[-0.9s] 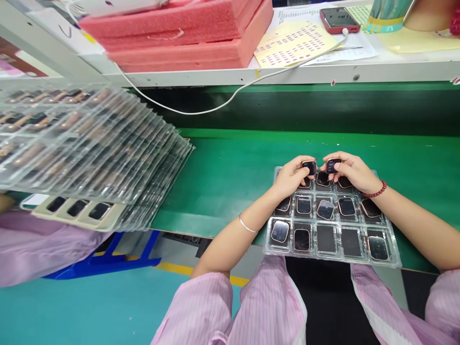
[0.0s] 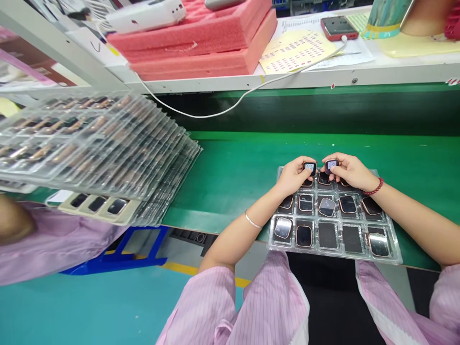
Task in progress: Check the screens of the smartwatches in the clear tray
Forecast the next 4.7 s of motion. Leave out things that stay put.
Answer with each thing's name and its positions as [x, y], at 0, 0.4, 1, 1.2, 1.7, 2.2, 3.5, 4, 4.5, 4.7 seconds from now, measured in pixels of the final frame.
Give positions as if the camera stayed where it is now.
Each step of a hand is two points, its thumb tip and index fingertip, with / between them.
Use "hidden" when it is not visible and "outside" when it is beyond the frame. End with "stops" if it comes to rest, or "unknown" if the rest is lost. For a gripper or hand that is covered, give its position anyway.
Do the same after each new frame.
right hand: [324, 169]/[323, 163] [325, 169]/[323, 163] [330, 173]/[321, 164] [328, 175]/[324, 167] [332, 176]/[320, 162] [327, 170]/[321, 163] [328, 175]/[320, 156] [326, 171]/[321, 161] stops

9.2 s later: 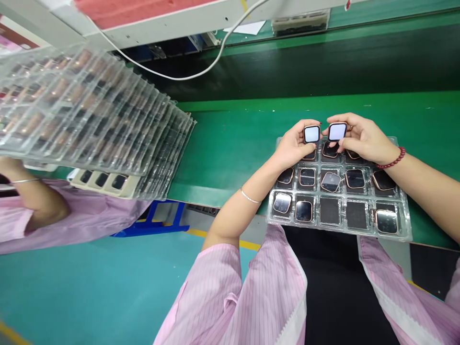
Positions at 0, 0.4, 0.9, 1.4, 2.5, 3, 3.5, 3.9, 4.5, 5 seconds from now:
rose-gold square smartwatch: [337, 131] [339, 134] [337, 136] [341, 141] [343, 142] [341, 136] [335, 141] [336, 137] stops
left hand: [320, 148]/[320, 127] [321, 144]/[322, 126] [321, 143]/[321, 128] [322, 133]/[320, 138] [324, 140]/[319, 140] [316, 144]/[319, 130] [319, 145]/[318, 129] [320, 141]/[320, 129] [319, 142]/[324, 124] [317, 144]/[323, 127]
right hand: [332, 146]/[326, 125] [334, 145]/[326, 128] [332, 145]/[326, 130] [332, 140]/[328, 139] [333, 149]/[331, 147] [335, 148]/[330, 135] [334, 151]/[324, 138] [335, 150]/[324, 136] [335, 149]/[327, 133] [338, 148]/[326, 130]

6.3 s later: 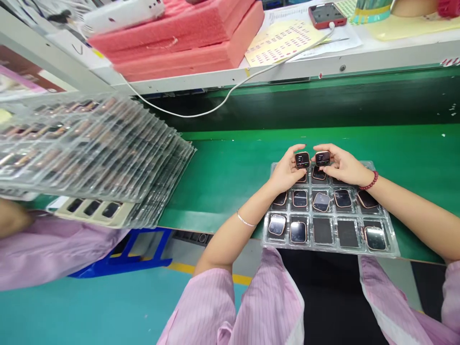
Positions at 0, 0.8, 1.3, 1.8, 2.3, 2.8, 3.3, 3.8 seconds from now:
rose-gold square smartwatch: [302, 160] [296, 153] [302, 158] [299, 159] [303, 160] stops
rose-gold square smartwatch: [323, 158] [331, 149] [329, 159] stops
left hand: [310, 172]/[305, 146] [302, 154]/[302, 145] [306, 166]/[309, 148] [305, 167]/[308, 149] [304, 171]/[310, 154] [307, 165]/[310, 158] [306, 171]/[311, 158] [302, 175]/[311, 156]
right hand: [321, 171]/[313, 150] [331, 152]/[323, 148] [319, 170]/[320, 157] [323, 170]/[319, 157] [323, 168]/[318, 157] [322, 167]/[316, 157] [322, 169]/[316, 156] [325, 170]/[317, 155]

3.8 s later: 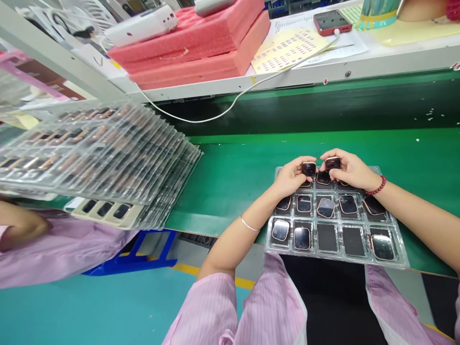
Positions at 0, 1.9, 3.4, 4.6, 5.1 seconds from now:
rose-gold square smartwatch: [308, 169] [309, 159] [305, 163] [312, 157] [321, 161]
rose-gold square smartwatch: [333, 164] [353, 160] hidden [338, 155] [339, 159]
left hand: [306, 180]/[316, 161] [317, 165]/[316, 153] [304, 208]/[310, 152] [319, 165]/[318, 146] [323, 169]/[326, 147]
right hand: [330, 175]/[322, 160] [370, 160]/[341, 150] unknown

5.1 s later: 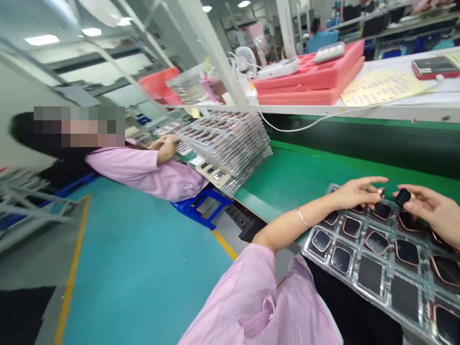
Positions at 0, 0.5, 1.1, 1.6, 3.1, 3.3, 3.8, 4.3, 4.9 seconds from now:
rose-gold square smartwatch: [379, 193] [376, 195] [369, 190] [368, 189] [371, 194] [371, 193] [363, 189] [367, 199] [370, 276]
rose-gold square smartwatch: [402, 197] [393, 199] [396, 194] [397, 196] [389, 198] [391, 198] [400, 200] [406, 214] [406, 297]
left hand: [379, 201]/[390, 181] [380, 201]/[385, 183] [375, 198]/[379, 183] [372, 196]/[378, 178] [379, 196]/[378, 184] [380, 196]/[378, 184] [373, 195]/[376, 180] [381, 209]/[378, 205] [321, 229]/[324, 209]
right hand: [397, 205]/[396, 191] [390, 205]/[387, 192] [395, 200]/[389, 182] [396, 204]/[387, 182] [392, 204]/[386, 190] [393, 204]/[386, 190] [395, 203]/[388, 190] [400, 215]/[400, 215] [459, 340]/[453, 323]

